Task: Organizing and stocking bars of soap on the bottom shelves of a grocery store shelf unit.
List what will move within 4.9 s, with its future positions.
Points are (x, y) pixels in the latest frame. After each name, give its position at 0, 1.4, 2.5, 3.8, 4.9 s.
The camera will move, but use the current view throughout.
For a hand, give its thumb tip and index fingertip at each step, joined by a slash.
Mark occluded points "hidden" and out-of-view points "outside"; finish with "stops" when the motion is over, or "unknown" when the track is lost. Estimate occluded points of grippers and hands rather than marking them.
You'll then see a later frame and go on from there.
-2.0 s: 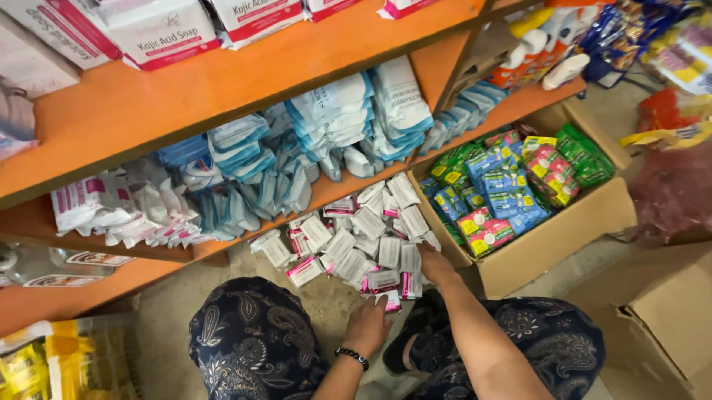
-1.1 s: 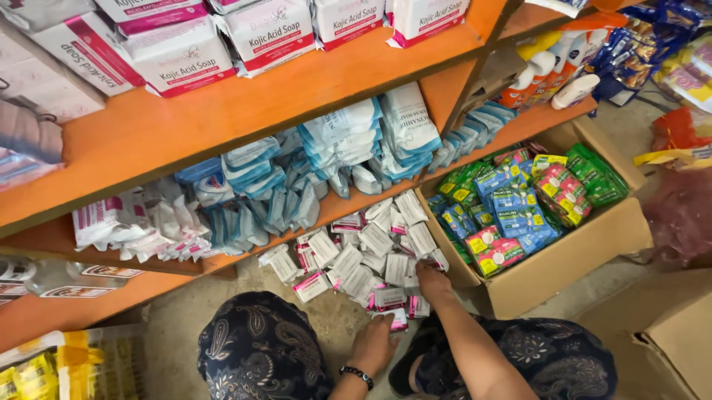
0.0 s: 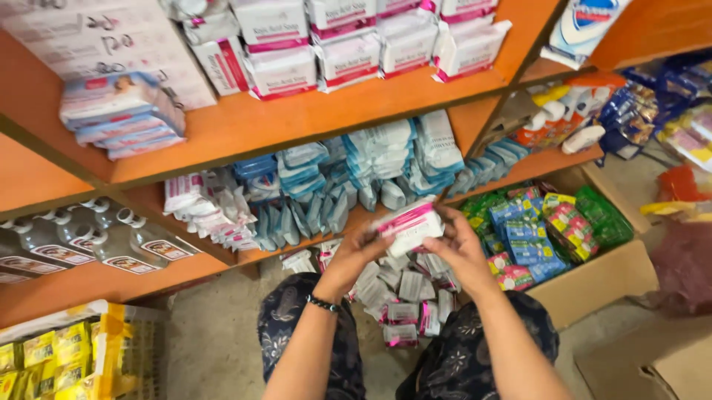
white and pink Kojic Acid soap bar: (409, 228) (385, 218) (395, 215) (394, 213) (458, 107)
left hand: (388, 242)/(389, 229) (373, 231)/(368, 220) (380, 229)/(369, 215) (375, 227)/(372, 218) (427, 137)/(418, 112)
right hand: (425, 243)/(431, 209) (409, 221)/(411, 210) (420, 220)/(422, 207) (419, 216)/(420, 204) (479, 136)/(489, 112)

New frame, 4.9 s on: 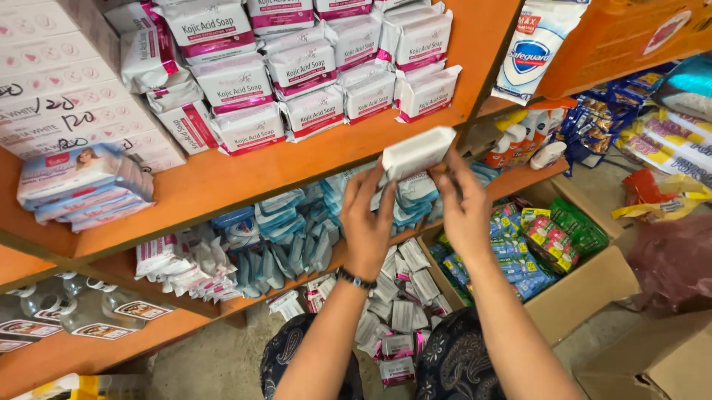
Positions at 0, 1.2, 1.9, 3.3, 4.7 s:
white and pink Kojic Acid soap bar: (417, 153) (438, 55) (427, 52) (430, 51) hidden
left hand: (391, 185)/(380, 163) (410, 88)/(404, 62) (408, 89)/(395, 64) (414, 100)/(408, 77) (416, 177)/(413, 150)
right hand: (442, 176)/(448, 154) (451, 97)/(470, 51) (442, 76)/(446, 30) (441, 91)/(422, 50) (433, 238)/(435, 233)

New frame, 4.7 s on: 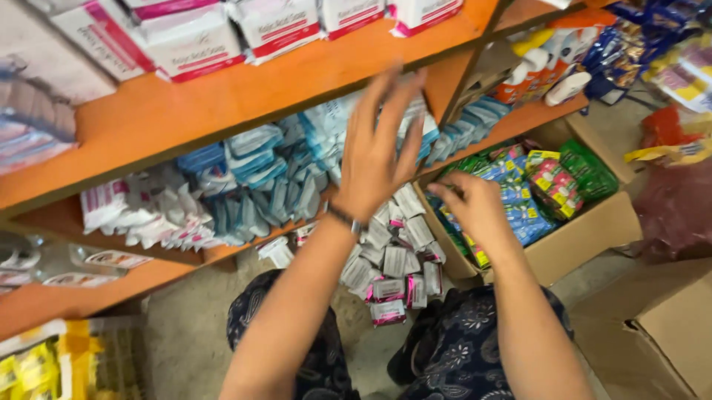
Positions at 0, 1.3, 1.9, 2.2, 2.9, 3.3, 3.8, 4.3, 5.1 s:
white and pink Kojic Acid soap bar: (387, 312) (387, 312) (387, 312) (387, 312) (387, 312) (387, 312) (368, 298) (367, 270) (340, 176)
white and pink Kojic Acid soap bar: (387, 290) (387, 290) (370, 280) (372, 286) (361, 289) (333, 311) (344, 323) stops
left hand: (417, 118)/(415, 79) (375, 313)/(377, 312) (378, 317)/(378, 314) (375, 307)/(375, 308) (364, 298)/(357, 279) (363, 302)/(362, 302) (373, 321)/(371, 315) (366, 283)/(365, 285) (336, 201)/(328, 177)
right hand: (433, 194)/(437, 189) (415, 289)/(410, 289) (383, 294)/(377, 286) (384, 295)/(381, 281) (381, 295)/(368, 278) (409, 310)/(409, 303) (377, 319)/(379, 298) (378, 290)/(371, 262) (395, 181)/(388, 170)

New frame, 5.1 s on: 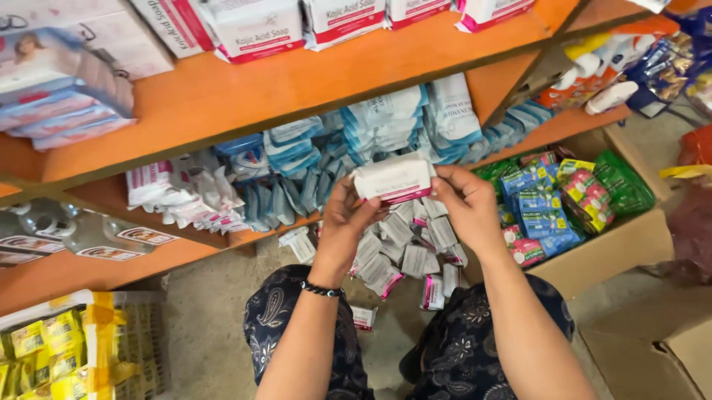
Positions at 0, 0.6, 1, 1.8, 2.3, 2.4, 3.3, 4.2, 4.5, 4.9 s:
white and pink Kojic Acid soap bar: (393, 179) (391, 192) (402, 197) (387, 194) (389, 182) (390, 182) (395, 188) (396, 178) (399, 176) (410, 136)
left hand: (374, 200)/(366, 175) (393, 211)/(375, 186) (397, 214)/(385, 189) (375, 195)/(357, 173) (381, 202)/(352, 169) (376, 201)/(350, 167) (382, 224)/(375, 219) (374, 206)/(365, 197) (376, 207)/(366, 197) (377, 178)/(363, 174)
right hand: (433, 184)/(427, 172) (431, 184)/(427, 173) (439, 184)/(434, 178) (418, 195)/(422, 160) (421, 190)/(419, 170) (422, 188)/(421, 166) (430, 182)/(423, 179) (430, 181)/(432, 176) (432, 177)/(436, 167) (437, 161)/(442, 132)

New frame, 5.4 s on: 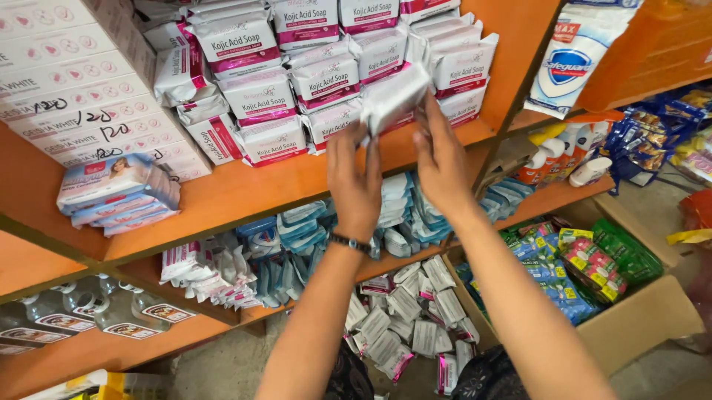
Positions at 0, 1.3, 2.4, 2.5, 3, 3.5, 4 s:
white and pink Kojic Acid soap bar: (395, 98) (396, 55) (395, 64) (395, 58) (395, 66) stops
left hand: (373, 142)/(361, 127) (376, 84)/(369, 41) (366, 65)/(375, 51) (367, 60)/(373, 51) (367, 69)/(378, 44) (443, 122)/(422, 92) (440, 111)/(430, 75)
right hand: (417, 134)/(430, 90) (412, 97)/(416, 39) (418, 92)/(417, 37) (411, 113)/(405, 61) (451, 75)/(463, 40) (450, 77)/(464, 43) (454, 76)/(469, 45)

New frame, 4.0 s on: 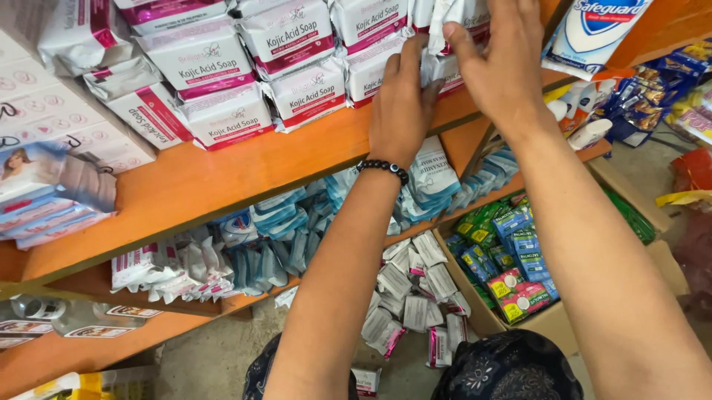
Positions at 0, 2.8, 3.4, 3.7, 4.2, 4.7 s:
white and pink Kojic Acid soap bar: (454, 20) (474, 30) (474, 30) hidden hidden hidden
right hand: (454, 33)/outside (426, 241)/(421, 221) (435, 239)/(442, 234) (407, 269)/(408, 255) (395, 326)/(383, 325) (349, 360)/(351, 342)

